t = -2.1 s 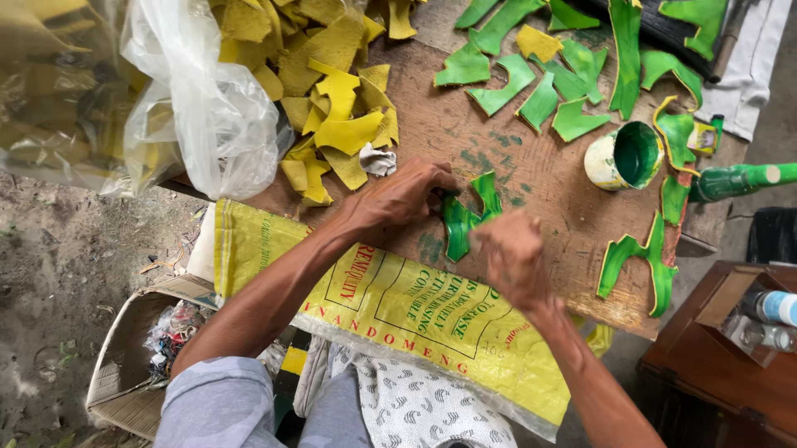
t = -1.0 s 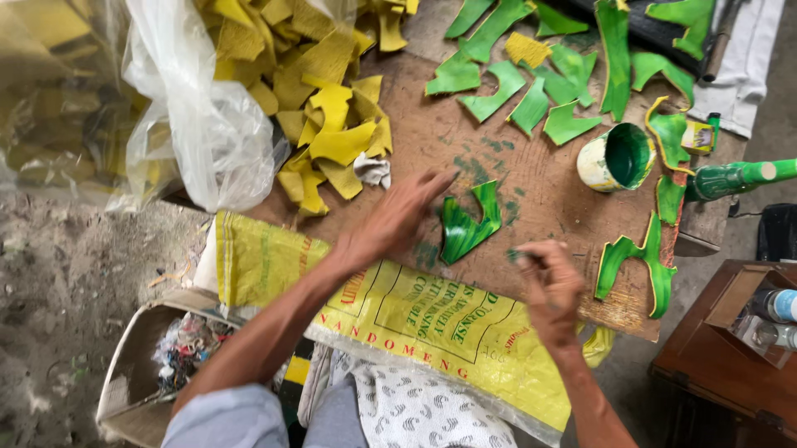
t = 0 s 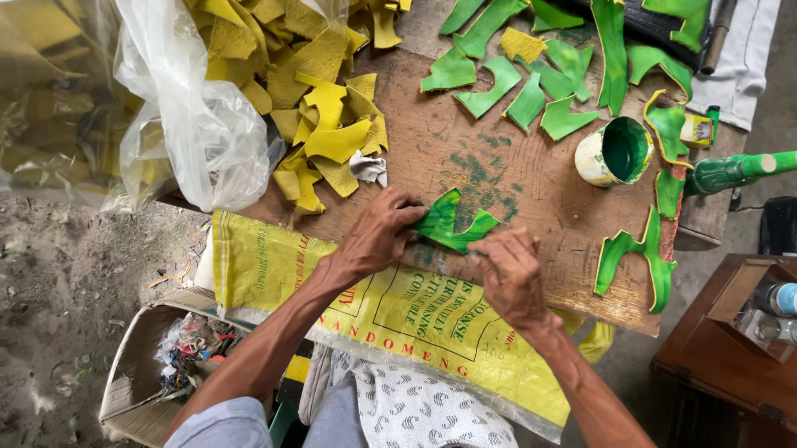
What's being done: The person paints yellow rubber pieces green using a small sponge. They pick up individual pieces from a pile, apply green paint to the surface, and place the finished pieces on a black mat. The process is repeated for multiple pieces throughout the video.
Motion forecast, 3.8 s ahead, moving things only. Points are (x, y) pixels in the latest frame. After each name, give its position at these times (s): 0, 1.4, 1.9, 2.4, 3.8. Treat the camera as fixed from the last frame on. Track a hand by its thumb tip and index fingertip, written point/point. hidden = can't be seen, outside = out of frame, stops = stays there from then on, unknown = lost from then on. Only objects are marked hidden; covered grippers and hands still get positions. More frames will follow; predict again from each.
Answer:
green-painted U-shaped rubber piece: (451, 228) (450, 224) (447, 220) (450, 224) (456, 202)
left hand: (408, 233)/(424, 208) (415, 234)/(425, 193) (416, 234)/(423, 197) (416, 235)/(424, 195) (416, 235)/(418, 180)
right hand: (477, 251)/(477, 246) (525, 224)/(515, 213) (465, 241)/(466, 238) (468, 198)/(474, 203) (439, 207)/(444, 213)

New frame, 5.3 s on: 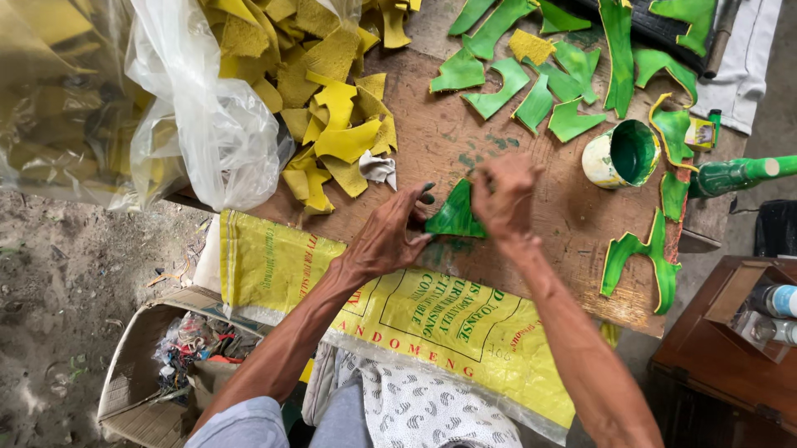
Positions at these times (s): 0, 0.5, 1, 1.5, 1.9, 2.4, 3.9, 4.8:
green-painted U-shaped rubber piece: (458, 217) (455, 203) (455, 210) (455, 210) (457, 216) (460, 214) outside outside
small green paint-soaked sponge: hidden hidden hidden hidden hidden (539, 182) (540, 247) (540, 243)
left hand: (428, 241)/(430, 183) (428, 236)/(429, 184) (426, 237)/(431, 181) (423, 234)/(429, 181) (418, 233)/(428, 185) (417, 230)/(427, 184) outside outside
right hand: (466, 175)/(468, 186) (457, 209)/(460, 210) (458, 209)/(461, 210) (481, 214)/(485, 217) (500, 199)/(503, 204) (542, 188)/(543, 186) (542, 252)/(549, 244) (543, 248)/(547, 242)

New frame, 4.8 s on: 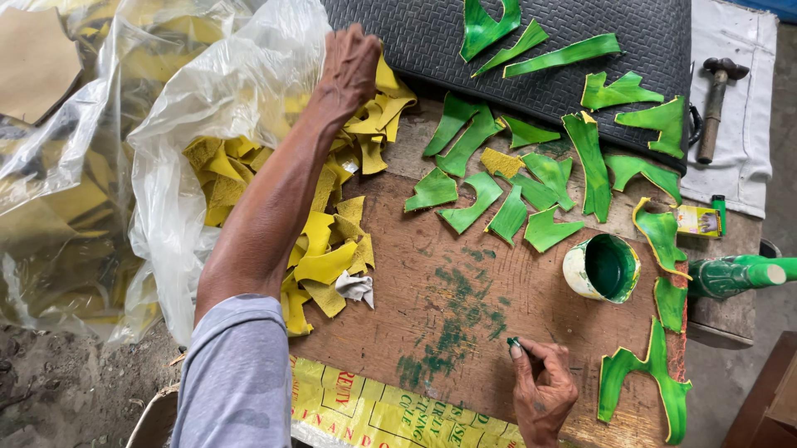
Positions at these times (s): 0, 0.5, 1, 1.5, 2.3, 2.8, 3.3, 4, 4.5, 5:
small green paint-soaked sponge: (513, 342) (525, 342) (462, 291) (448, 288) (459, 281) (470, 277) (466, 275) (459, 281) (464, 267) (491, 272)
long curved yellow rubber piece: (384, 77) (392, 184) (404, 330) (396, 313) (407, 303) (393, 303) (405, 306) (414, 309) (404, 317) (405, 307)
right hand: (516, 349)/(521, 341) (529, 346)/(534, 339) (477, 297)/(474, 289) (457, 287)/(457, 281) (469, 281)/(466, 277) (482, 281)/(477, 279) (478, 275)/(474, 268) (470, 279)/(466, 275) (478, 264)/(471, 266) (503, 274)/(495, 272)

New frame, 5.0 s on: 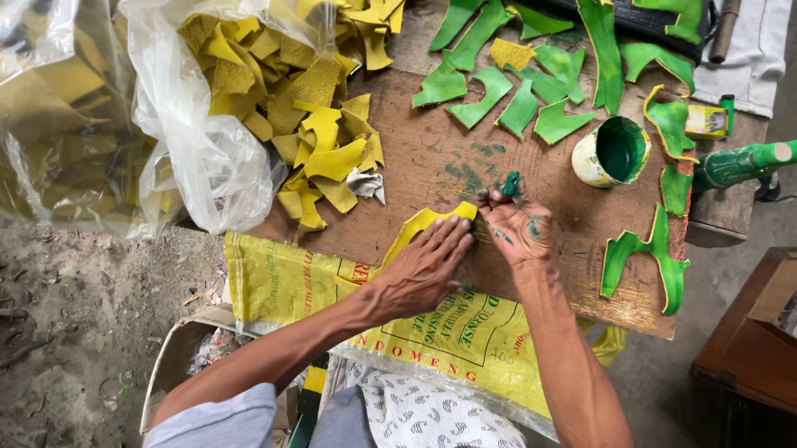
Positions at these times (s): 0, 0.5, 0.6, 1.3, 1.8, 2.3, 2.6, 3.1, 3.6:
small green paint-soaked sponge: (509, 185) (479, 185) (478, 186) (477, 184) (459, 199) (605, 222) (655, 237) (654, 237) (492, 184)
long curved yellow rubber piece: (423, 221) (424, 223) (422, 223) (445, 224) (424, 226) (530, 283) (343, 138) (442, 205) (459, 216)
left hand: (463, 281)/(467, 226) (457, 311)/(447, 246) (460, 307)/(446, 240) (457, 275)/(431, 211) (421, 271)/(407, 233) (489, 259)/(486, 266) (345, 170)/(336, 182) (422, 225)/(419, 229) (443, 237)/(439, 231)
right hand: (522, 186)/(514, 185) (492, 183)/(488, 177) (489, 184)/(486, 177) (487, 187)/(484, 180) (467, 196)/(464, 189) (602, 227)/(601, 220) (671, 239)/(667, 238) (669, 231)/(663, 232) (501, 183)/(502, 176)

